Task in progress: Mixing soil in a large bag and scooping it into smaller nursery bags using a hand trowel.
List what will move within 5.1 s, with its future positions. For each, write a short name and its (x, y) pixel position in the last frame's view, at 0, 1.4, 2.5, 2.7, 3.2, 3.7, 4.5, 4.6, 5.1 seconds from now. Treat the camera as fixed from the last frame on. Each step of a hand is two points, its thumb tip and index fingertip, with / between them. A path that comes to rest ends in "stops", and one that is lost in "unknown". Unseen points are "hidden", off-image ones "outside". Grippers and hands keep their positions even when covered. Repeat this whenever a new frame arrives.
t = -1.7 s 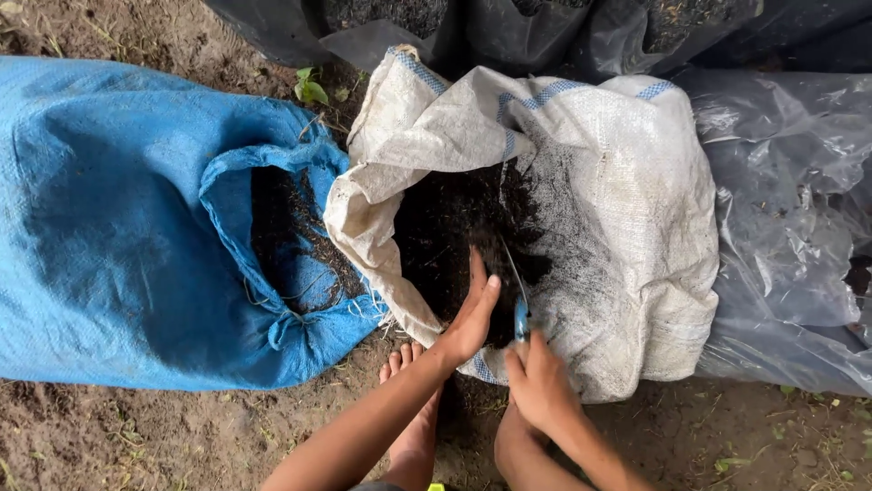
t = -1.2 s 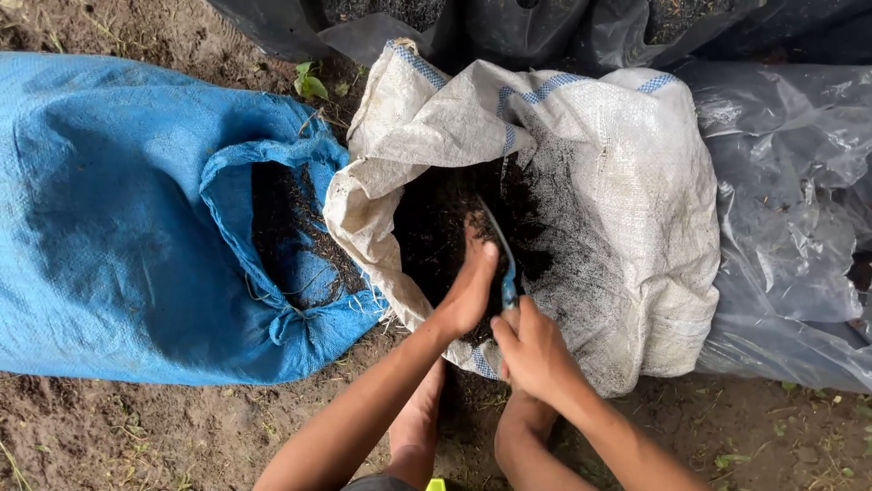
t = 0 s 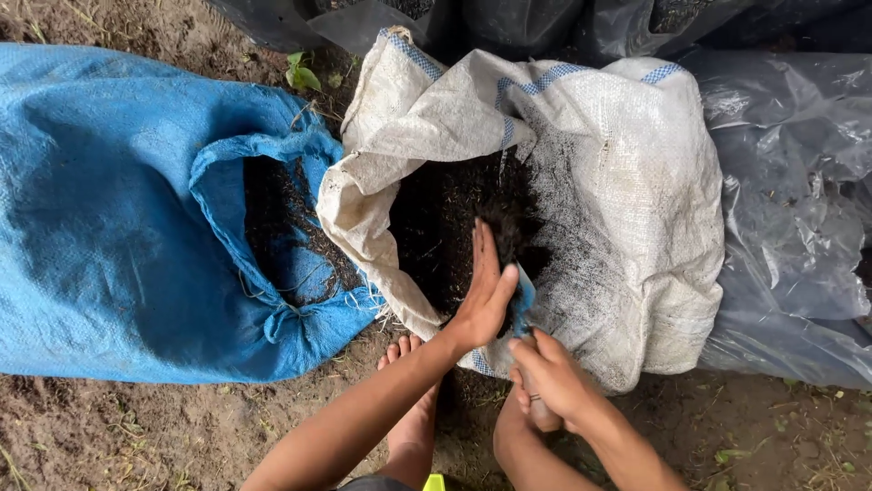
blue hand trowel: (522, 314) (488, 220) (491, 221) (549, 250) (521, 292) (472, 294) (548, 268) (541, 266) (280, 245)
left hand: (511, 266)/(484, 224) (381, 178)/(372, 178) (375, 165)/(380, 173) (385, 170)/(379, 178) (462, 253)/(447, 226) (385, 241)/(383, 239) (385, 289)/(408, 265) (325, 309)/(379, 289) (288, 269)/(265, 248)
right hand: (510, 344)/(516, 359) (518, 254)/(517, 238) (535, 249)/(528, 233) (568, 291)/(585, 284) (518, 327)/(537, 304) (483, 322)/(492, 326) (558, 311)/(559, 321) (551, 308)/(573, 326) (276, 266)/(300, 279)

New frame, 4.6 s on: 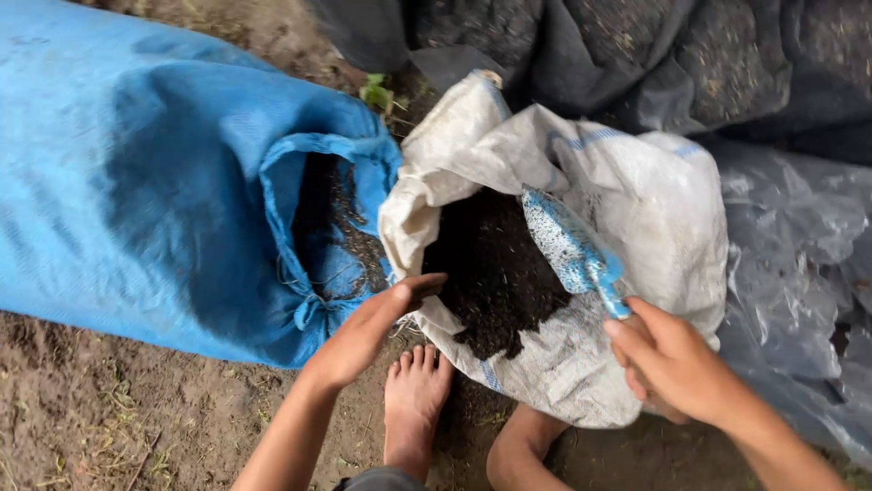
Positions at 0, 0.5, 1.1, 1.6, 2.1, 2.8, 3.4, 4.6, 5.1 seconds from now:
blue hand trowel: (602, 286) (349, 221) (399, 190) (416, 219) (410, 254) (363, 198) (412, 254) (398, 262) (491, 279)
left hand: (407, 286)/(445, 278) (346, 245)/(324, 222) (327, 223)/(297, 209) (324, 220)/(303, 205) (334, 229)/(326, 212) (315, 237)/(312, 230) (312, 233)/(309, 221) (288, 243)/(295, 215) (288, 249)/(323, 217)
right hand: (607, 327)/(626, 348) (343, 240)/(358, 257) (406, 214)/(422, 199) (434, 242)/(445, 229) (400, 284)/(423, 280) (371, 221)/(387, 206) (407, 284)/(428, 280) (401, 281)/(403, 293) (514, 317)/(512, 327)

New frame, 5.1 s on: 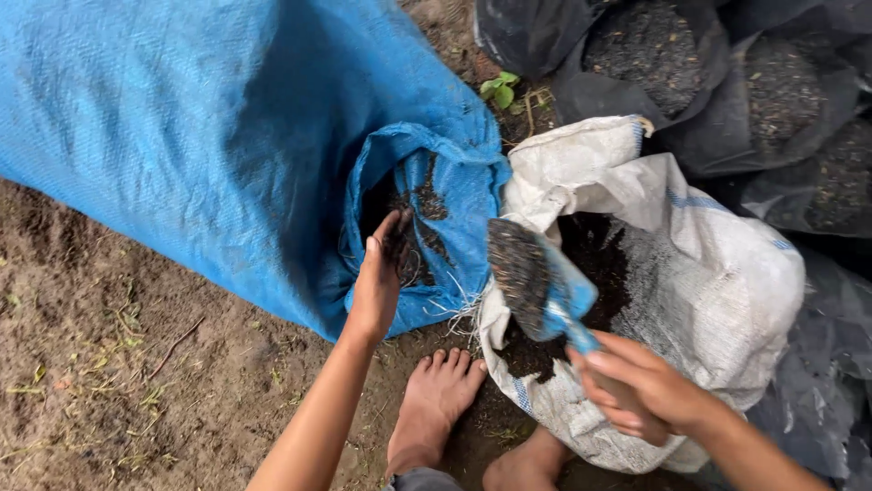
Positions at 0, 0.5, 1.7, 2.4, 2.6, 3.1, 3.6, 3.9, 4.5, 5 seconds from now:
blue hand trowel: (565, 321) (668, 376) (623, 422) (651, 395) (641, 420) (595, 433) (583, 351) (595, 353) (654, 421) (670, 365)
left hand: (372, 241)/(397, 214) (570, 271)/(575, 239) (577, 315)/(567, 273) (564, 314)/(553, 278) (561, 315)/(550, 278) (541, 310)/(531, 275) (531, 302)/(517, 263) (543, 305)/(532, 264) (555, 327)/(541, 287) (565, 323)/(555, 284)
right hand: (586, 362)/(577, 370) (679, 425)/(665, 427) (623, 455)/(613, 460) (650, 428)/(638, 432) (640, 452)/(630, 465) (601, 465)/(596, 478) (595, 383)/(573, 378) (607, 388)/(584, 387) (644, 445)/(643, 469) (659, 396)/(652, 401)

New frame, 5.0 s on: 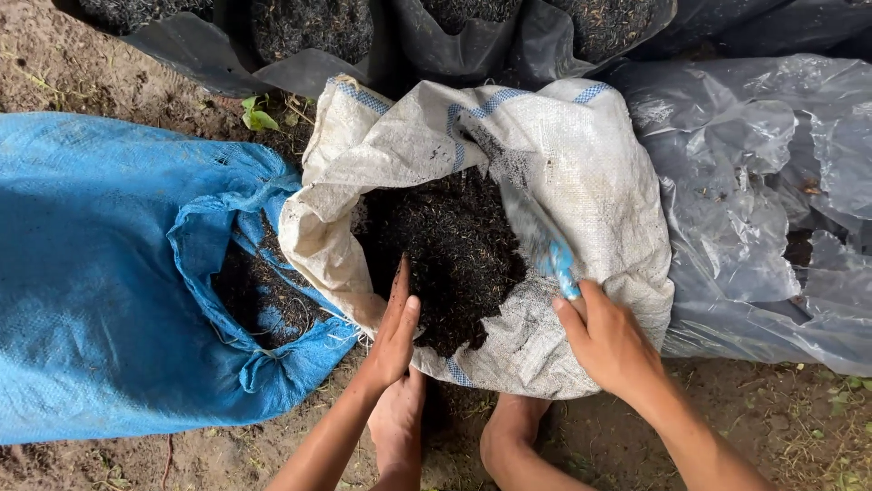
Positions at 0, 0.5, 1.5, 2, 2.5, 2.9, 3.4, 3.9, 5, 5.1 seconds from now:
blue hand trowel: (563, 270) (576, 332) outside outside outside outside outside outside outside outside
grey translucent plastic bag: (760, 207) (760, 207) (760, 207) (760, 207) (757, 201) (768, 205) (766, 205) (763, 211) (779, 213) (772, 212)
left hand: (415, 296)/(407, 257) (439, 290)/(427, 246) outside/(811, 212) (841, 253)/(789, 193) (845, 253)/(792, 198) (870, 250)/(808, 198) (852, 189)/(813, 158) outside outside outside/(854, 102)
right hand: (558, 309)/(567, 313) (581, 369)/(587, 387) outside outside outside outside outside outside outside outside

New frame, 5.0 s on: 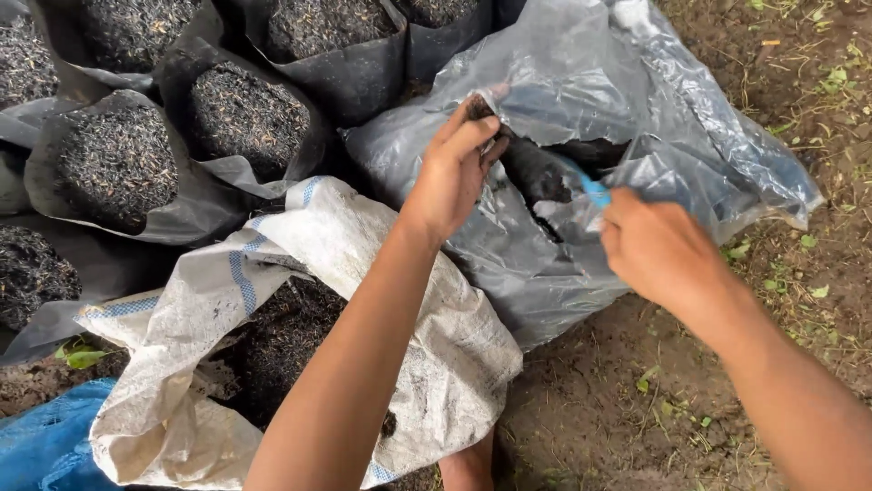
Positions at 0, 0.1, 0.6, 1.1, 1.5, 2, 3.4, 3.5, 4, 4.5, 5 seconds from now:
blue hand trowel: (591, 188) (614, 190) (616, 196) (693, 192) (700, 183) (694, 200) (571, 236) (567, 234) (610, 224) (640, 221) (518, 284)
grey translucent plastic bag: (572, 166) (572, 166) (559, 168) (565, 163) (554, 156) (550, 162) (566, 165) (561, 164) (556, 168) stops
left hand: (494, 125)/(499, 114) (502, 139)/(486, 101) (539, 220)/(529, 191) (618, 339)/(658, 277) (616, 329)/(654, 254) (551, 313)/(559, 276) (552, 276)/(515, 187) (556, 274)/(523, 186) (560, 286)/(525, 195) (492, 273)/(445, 171) (246, 362)/(206, 293)
right hand: (609, 234)/(610, 238) (636, 238)/(636, 235) (651, 227)/(639, 197) (751, 236)/(745, 197) (770, 220)/(747, 181) (724, 222)/(723, 185) (586, 241)/(607, 253) (591, 239)/(600, 247) (645, 234)/(658, 261) (680, 228)/(713, 263) (555, 318)/(563, 334)

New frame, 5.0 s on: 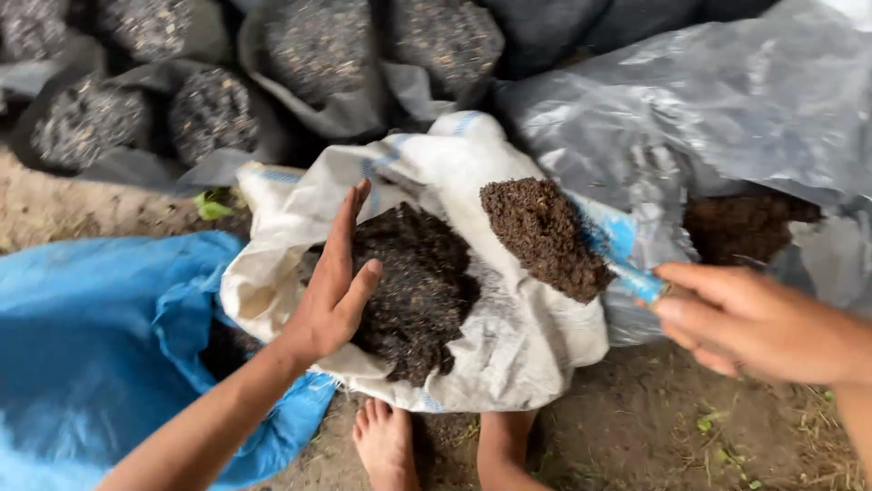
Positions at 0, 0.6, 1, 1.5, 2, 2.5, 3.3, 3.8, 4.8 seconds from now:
blue hand trowel: (624, 270) (466, 338) (465, 336) (435, 321) (467, 357) (473, 350) (451, 318) (448, 324) (477, 324)
left hand: (374, 263)/(351, 193) (322, 313)/(318, 277) (325, 324)/(324, 284) (320, 344)/(311, 304) (328, 349)/(320, 310) (337, 347)/(327, 309) (366, 300)/(349, 281) (340, 316)/(331, 303) (355, 318)/(348, 296)
right hand: (657, 311)/(658, 329) (476, 359)/(479, 377) (473, 357)/(473, 355) (447, 346)/(455, 359) (485, 383)/(497, 400) (488, 380)/(495, 395) (458, 355)/(464, 346) (462, 350)/(472, 344) (479, 354)/(499, 347)

